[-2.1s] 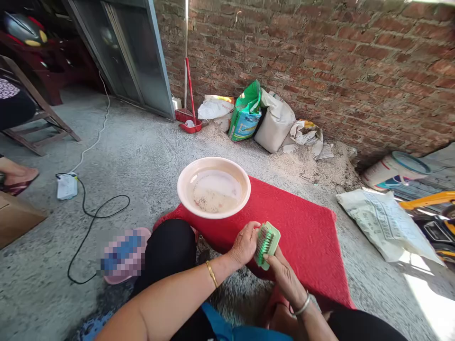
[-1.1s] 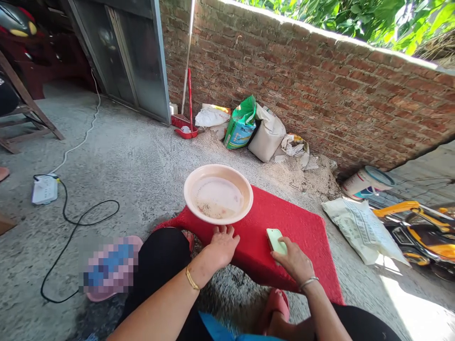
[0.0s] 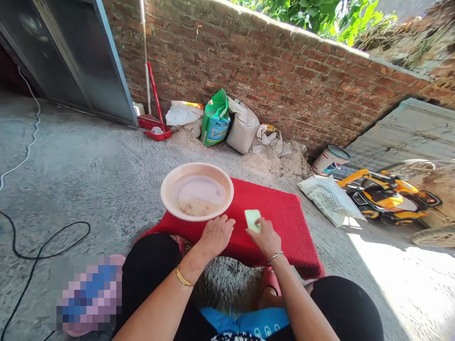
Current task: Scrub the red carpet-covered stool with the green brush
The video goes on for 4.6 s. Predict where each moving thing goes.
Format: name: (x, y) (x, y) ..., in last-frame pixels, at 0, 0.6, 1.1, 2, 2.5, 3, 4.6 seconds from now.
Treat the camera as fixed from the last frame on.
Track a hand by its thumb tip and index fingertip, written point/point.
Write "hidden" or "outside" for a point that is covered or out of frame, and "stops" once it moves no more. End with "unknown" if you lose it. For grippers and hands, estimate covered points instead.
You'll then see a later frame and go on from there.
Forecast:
green scrub brush: (253, 221) (313, 238) (240, 205) (238, 183) (280, 189) hidden (256, 198)
left hand: (230, 228)/(232, 227) (236, 228)/(236, 228) (233, 223)/(232, 214) (237, 225)/(235, 215) stops
right hand: (250, 229)/(256, 225) (305, 239)/(312, 240) (240, 215)/(242, 207) (238, 190)/(241, 186) (277, 194)/(282, 191) unknown

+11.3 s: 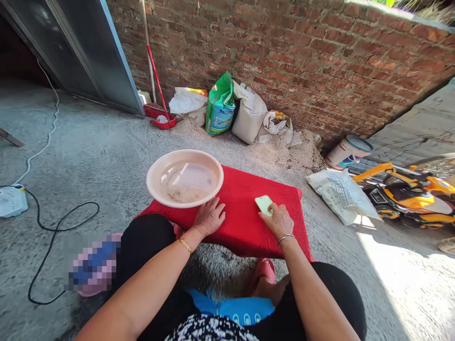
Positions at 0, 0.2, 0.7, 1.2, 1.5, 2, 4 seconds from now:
green scrub brush: (265, 206) (247, 209) (243, 211) (265, 214) (260, 215) (256, 216) (244, 216)
left hand: (223, 212)/(224, 205) (223, 212)/(224, 205) (224, 212)/(224, 206) (240, 232)/(246, 230) (224, 213)/(232, 211) (229, 218)/(235, 219) (208, 225)/(210, 213)
right hand: (259, 213)/(266, 211) (246, 217)/(253, 214) (241, 218)/(249, 209) (259, 219)/(268, 213) (256, 221)/(263, 214) (252, 223)/(257, 214) (233, 232)/(230, 224)

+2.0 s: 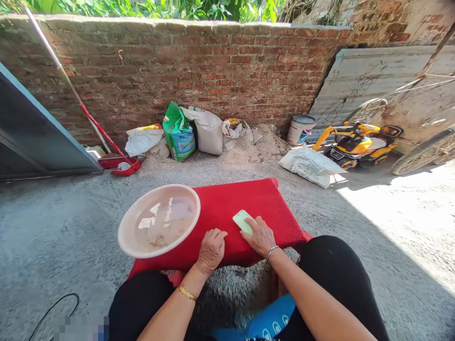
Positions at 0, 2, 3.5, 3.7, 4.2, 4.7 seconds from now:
green scrub brush: (244, 223) (232, 229) (211, 220) (244, 209) (219, 222) (235, 222)
left hand: (220, 237)/(226, 235) (205, 253)/(204, 240) (202, 256)/(199, 241) (203, 257)/(199, 241) (215, 255)/(212, 237) (214, 255)/(212, 237)
right hand: (243, 231)/(245, 220) (230, 248)/(224, 242) (212, 227)/(215, 218) (242, 216)/(247, 209) (221, 230)/(223, 220) (235, 230)/(239, 222)

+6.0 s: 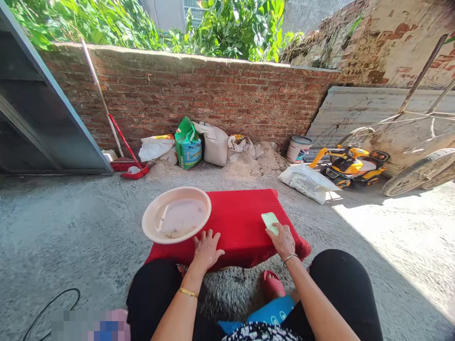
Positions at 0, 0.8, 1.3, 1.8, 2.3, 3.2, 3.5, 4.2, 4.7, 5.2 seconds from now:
green scrub brush: (271, 223) (262, 222) (267, 222) (214, 235) (249, 227) (239, 231) (260, 226) (261, 232) (248, 241) (247, 241)
left hand: (221, 250)/(218, 234) (221, 250)/(219, 236) (222, 251)/(220, 236) (208, 236)/(211, 241) (227, 239)/(225, 242) (224, 236)/(226, 228) (218, 233)/(221, 226) (219, 232)/(223, 226) (215, 228)/(219, 224) (211, 228)/(216, 224)
right hand: (267, 229)/(271, 226) (260, 229)/(263, 224) (263, 229)/(267, 224) (212, 245)/(215, 238) (246, 235)/(250, 229) (237, 240)/(242, 235) (256, 232)/(262, 229) (260, 242)/(263, 236) (250, 252)/(252, 244) (246, 251)/(249, 244)

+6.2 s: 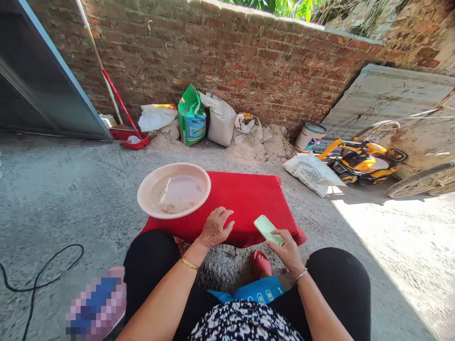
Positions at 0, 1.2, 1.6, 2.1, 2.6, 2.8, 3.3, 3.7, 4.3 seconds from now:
green scrub brush: (268, 230) (221, 207) (218, 189) (233, 185) (246, 187) (222, 183) (241, 182) (250, 180) (227, 182)
left hand: (232, 222)/(233, 213) (225, 214)/(219, 205) (223, 195)/(213, 189) (238, 191)/(228, 185) (249, 193)/(240, 186) (229, 186)/(219, 182) (246, 187)/(237, 182) (255, 185)/(246, 180) (233, 186)/(224, 182)
right hand: (268, 240)/(271, 235) (274, 211)/(272, 208) (290, 212)/(294, 211) (282, 214)/(288, 211) stops

